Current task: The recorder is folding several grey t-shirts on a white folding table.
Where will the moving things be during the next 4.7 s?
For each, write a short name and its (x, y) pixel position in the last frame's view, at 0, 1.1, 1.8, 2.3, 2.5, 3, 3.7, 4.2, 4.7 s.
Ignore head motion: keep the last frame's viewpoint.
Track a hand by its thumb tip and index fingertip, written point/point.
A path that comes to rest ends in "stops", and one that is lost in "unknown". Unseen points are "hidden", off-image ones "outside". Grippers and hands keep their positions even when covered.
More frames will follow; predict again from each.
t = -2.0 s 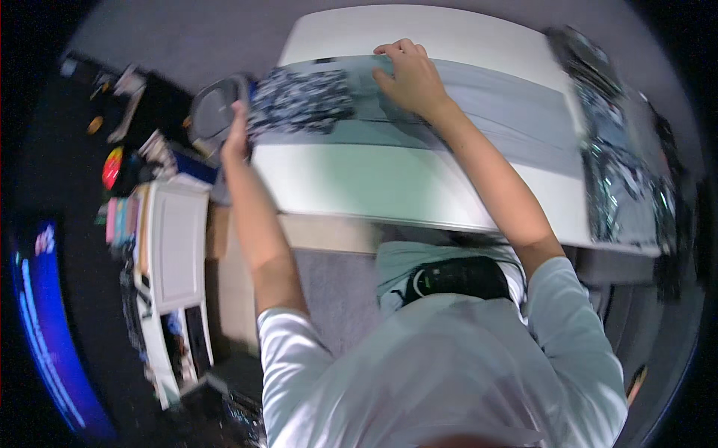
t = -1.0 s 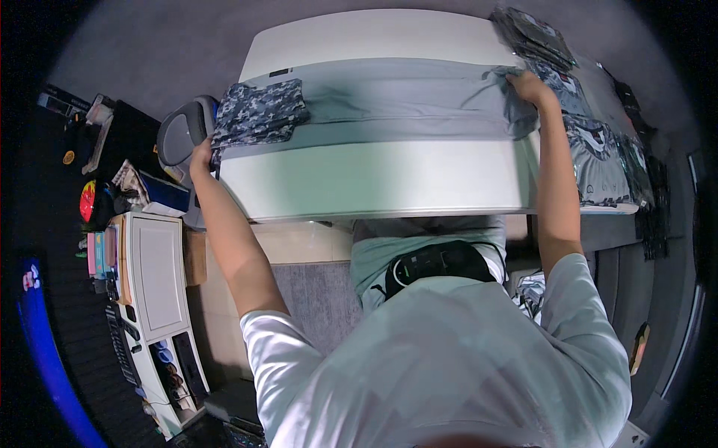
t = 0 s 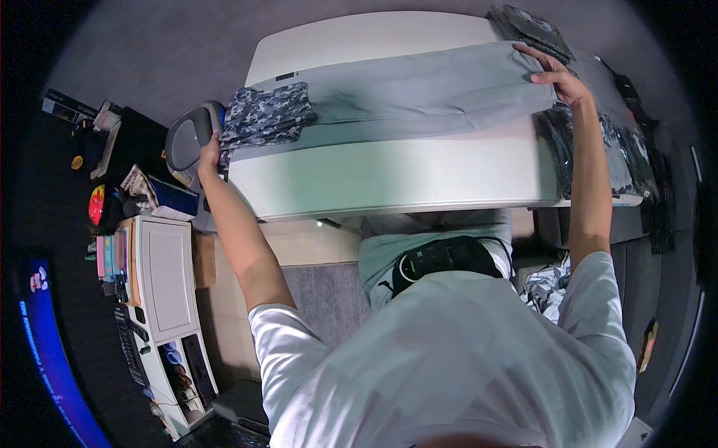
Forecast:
grey t-shirt with camouflage sleeves: (387, 99) (444, 103) (359, 116) (366, 107) (366, 106) (366, 106) (375, 106) stops
left hand: (221, 125)/(224, 142) (264, 113)/(262, 114) (255, 101)/(266, 111) (282, 129)/(290, 108) (266, 142)/(276, 131) (281, 123)/(265, 123) (287, 122)/(278, 121) (294, 125)/(283, 126) (293, 122)/(286, 122)
right hand: (536, 79)/(518, 49) (518, 0)/outside (283, 91)/(293, 70) (403, 86)/(405, 69) (403, 93)/(409, 71) (398, 91)/(410, 71) (423, 82)/(431, 64) (385, 105)/(389, 80) (399, 93)/(403, 68)

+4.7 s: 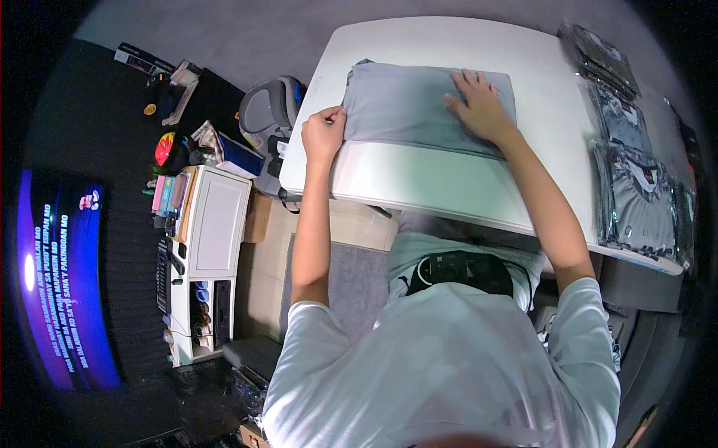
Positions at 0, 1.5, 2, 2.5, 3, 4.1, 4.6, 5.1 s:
grey t-shirt with camouflage sleeves: (426, 108) (434, 108) (433, 105) (434, 102) (443, 103) (454, 109) (456, 108) (448, 103)
left hand: (344, 112)/(339, 111) (443, 97)/(429, 71) (460, 103)/(441, 75) (482, 101)/(463, 74) (483, 100)/(464, 73) (487, 112)/(468, 78) (476, 108)/(455, 76) (479, 108)/(459, 75)
right hand: (448, 99)/(457, 75) (500, 84)/(507, 97) (506, 93)/(508, 97) (506, 55)/(501, 50) (499, 77)/(529, 100) (528, 96)/(547, 107) (532, 95)/(540, 112) (500, 58)/(509, 44)

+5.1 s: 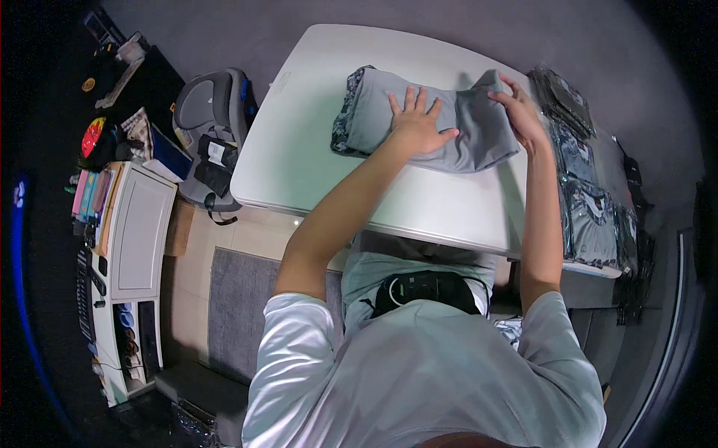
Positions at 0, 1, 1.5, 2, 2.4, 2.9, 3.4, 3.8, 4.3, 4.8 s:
grey t-shirt with camouflage sleeves: (424, 123) (388, 124) (390, 121) (395, 106) (439, 46) (437, 100) (423, 99) (429, 101) (425, 105) (425, 105)
left hand: (454, 133)/(438, 98) (350, 91)/(338, 98) (359, 133)/(329, 138) (354, 104)/(343, 99) (386, 45)/(398, 32) (394, 93)/(404, 85) (416, 76)/(411, 63) (418, 82)/(409, 63) (410, 83)/(402, 65) unknown
right hand: (492, 93)/(498, 80) (375, 78)/(377, 67) (365, 72)/(350, 70) (401, 57)/(396, 54) (482, 58)/(480, 47) (461, 98)/(459, 93) (435, 104)/(440, 81) (434, 106)/(440, 82) (539, 82)/(545, 90) (606, 189)/(613, 194)

